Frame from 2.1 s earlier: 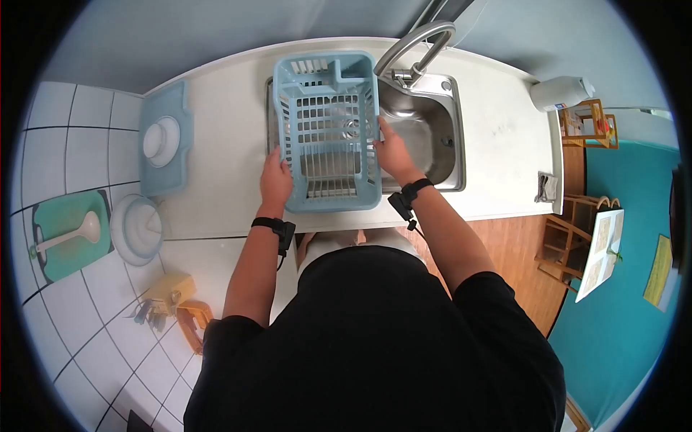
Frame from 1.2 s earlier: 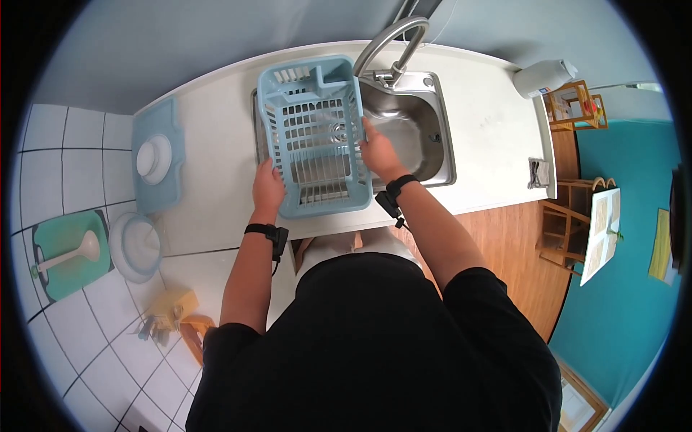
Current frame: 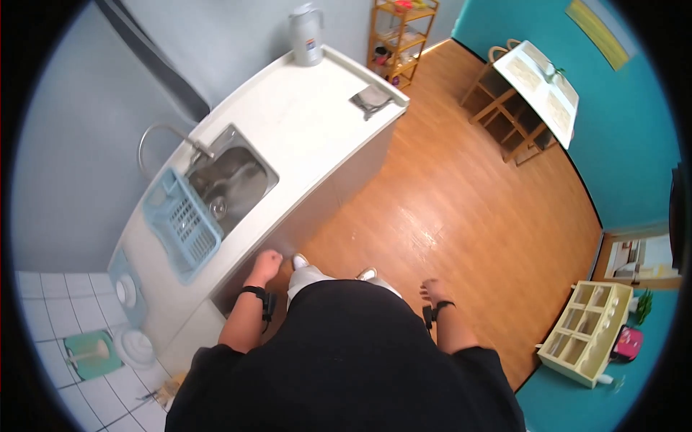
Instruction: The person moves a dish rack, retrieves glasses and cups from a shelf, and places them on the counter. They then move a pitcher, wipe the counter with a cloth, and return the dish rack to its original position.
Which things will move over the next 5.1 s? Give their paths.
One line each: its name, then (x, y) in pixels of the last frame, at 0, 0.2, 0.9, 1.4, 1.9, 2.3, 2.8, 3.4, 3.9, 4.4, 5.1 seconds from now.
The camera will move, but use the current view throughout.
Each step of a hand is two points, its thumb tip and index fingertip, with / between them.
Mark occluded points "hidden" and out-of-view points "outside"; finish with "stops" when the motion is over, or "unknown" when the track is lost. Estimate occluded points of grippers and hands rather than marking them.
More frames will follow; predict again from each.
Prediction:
clear textured glass: hidden hidden hidden (601, 337) (601, 337) (601, 337) (601, 337) (601, 337) (601, 335) (600, 333) (609, 284)
left hand: (281, 255)/(278, 259) (300, 272)/(296, 279) (432, 188)/(429, 192) (496, 156)/(496, 160) (536, 173)/(533, 173) (570, 193)/(567, 192) (599, 228)/(599, 227) (610, 280)/(608, 278) (608, 338)/(611, 337) (607, 339)/(608, 340) (613, 293)/(615, 287)
right hand: (425, 283)/(423, 283) (452, 305)/(450, 306) (489, 301)/(485, 303) (497, 292)/(493, 290) (562, 270)/(560, 269) (570, 282)/(568, 283) (568, 289)/(567, 287) (588, 339)/(587, 338) (585, 331)/(586, 329) (589, 344)/(586, 343) (597, 350)/(596, 351)

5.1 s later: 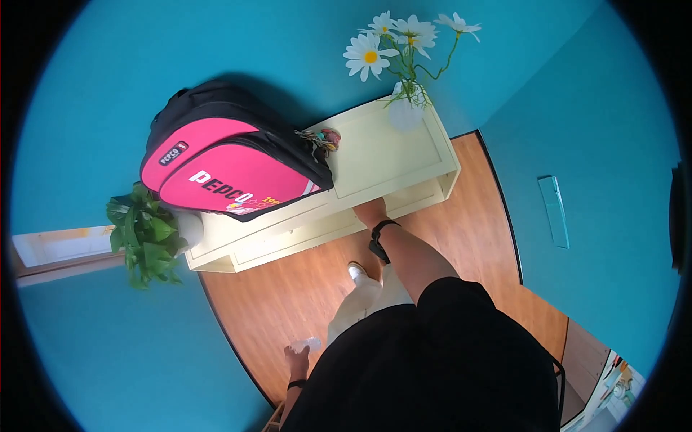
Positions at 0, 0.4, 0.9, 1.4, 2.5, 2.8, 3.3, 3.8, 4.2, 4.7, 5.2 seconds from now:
clear textured glass: (306, 346) (294, 336) hidden hidden (545, 394) (548, 398) (552, 403) outside outside stops
clear textured glass: hidden (391, 265) (440, 397) (403, 431) outside outside outside outside outside outside outside
left hand: (308, 347)/(292, 345) (294, 339)/(282, 335) (339, 297)/(337, 281) (435, 352)/(438, 337) (547, 407)/(550, 404) (544, 402)/(550, 393) (553, 415)/(559, 408) outside outside outside outside
right hand: (355, 198)/(356, 191) (388, 279)/(396, 258) (437, 398)/(446, 405) outside outside outside outside outside outside outside outside

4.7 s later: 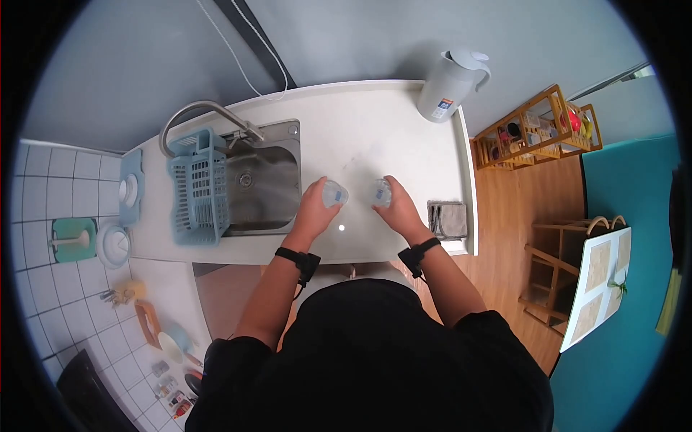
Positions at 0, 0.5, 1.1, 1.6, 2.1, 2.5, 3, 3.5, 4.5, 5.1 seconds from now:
clear textured glass: (333, 194) (317, 116) (315, 88) (313, 94) stops
clear textured glass: (381, 193) (345, 116) (332, 86) (334, 91) stops
left hand: (339, 204)/(325, 178) (321, 125)/(313, 102) (315, 94)/(310, 73) (299, 128)/(280, 105) (343, 258)/(348, 257) (421, 354)/(424, 352) (412, 356)/(413, 351) (438, 419)/(439, 415) outside outside
right hand: (377, 206)/(389, 176) (343, 128)/(350, 102) (328, 95)/(337, 71) (360, 132)/(371, 117) (399, 336)/(397, 337) (354, 385)/(350, 383) (355, 419)/(353, 417) outside outside outside

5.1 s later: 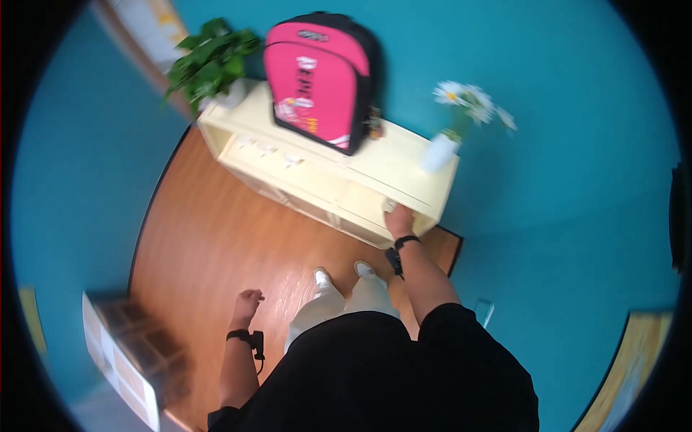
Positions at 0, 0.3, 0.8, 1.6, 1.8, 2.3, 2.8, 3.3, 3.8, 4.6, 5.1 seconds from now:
clear textured glass: (390, 205) (388, 207) (307, 291) outside outside outside outside stops
left hand: (259, 294)/(261, 299) (284, 343)/(287, 345) (287, 388)/(274, 386) outside outside outside outside outside outside outside outside
right hand: (387, 211)/(397, 200) (383, 206)/(390, 194) (309, 306)/(292, 293) outside outside outside outside outside outside outside outside

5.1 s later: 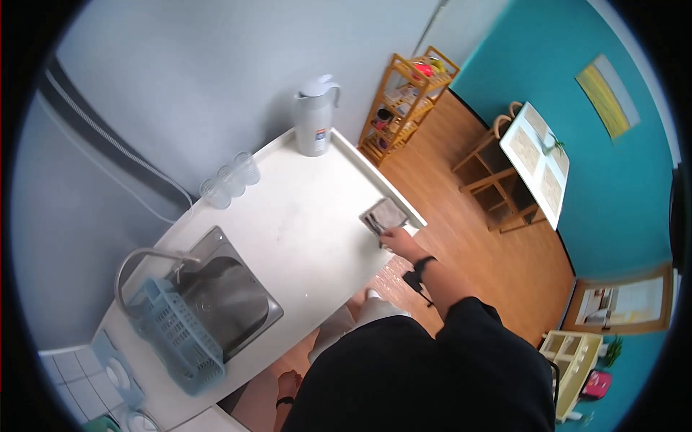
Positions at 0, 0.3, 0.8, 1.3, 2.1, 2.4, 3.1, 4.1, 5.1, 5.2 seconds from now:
white cup with handle: hidden hidden (580, 358) (580, 358) (580, 358) (580, 358) (580, 358) hidden (590, 348) (589, 350)
left hand: (295, 372)/(298, 375) (301, 355)/(301, 357) (392, 346)/(389, 352) (475, 323)/(469, 322) (542, 337)/(540, 336) (556, 348)/(555, 348) (574, 342)/(573, 342) (580, 358)/(578, 359) (591, 345)/(590, 344) (590, 347)/(590, 347)
right hand: (383, 239)/(383, 238) (451, 321)/(448, 324) (467, 380)/(465, 382) (479, 405)/(478, 407) (499, 410)/(495, 411) (533, 411)/(533, 410) (544, 399)/(543, 398) (566, 381)/(566, 380) (573, 368)/(571, 368) (573, 369)/(572, 369)

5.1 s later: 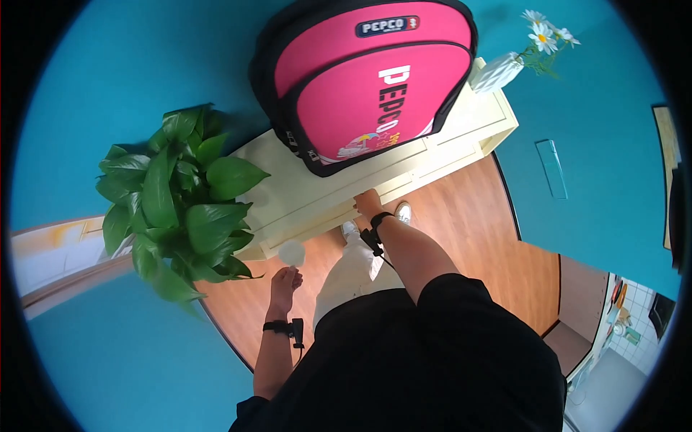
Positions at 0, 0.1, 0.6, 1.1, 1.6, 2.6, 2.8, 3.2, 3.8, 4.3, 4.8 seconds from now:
white cup with handle: (291, 253) (297, 247) (373, 239) (516, 344) (528, 408) (546, 416) (549, 418) (557, 412) (556, 407) (546, 417) (538, 421)
left hand: (292, 268)/(297, 272) (296, 260)/(300, 265) (354, 247)/(357, 258) (508, 339)/(502, 343) (530, 401)/(527, 400) (550, 412)/(548, 412) (553, 414)/(551, 414) (561, 408)/(559, 408) (559, 404)/(557, 403) (546, 415)/(545, 414) (537, 419)/(535, 419)
right hand: (354, 194)/(353, 193) (358, 196)/(358, 195) (394, 237)/(389, 220) (515, 354)/(513, 335) (523, 412)/(530, 402) (453, 409)/(449, 408) (459, 410)/(457, 411) (510, 420)/(510, 419) (498, 415)/(497, 414) (510, 429)/(509, 427) (529, 406)/(529, 405)

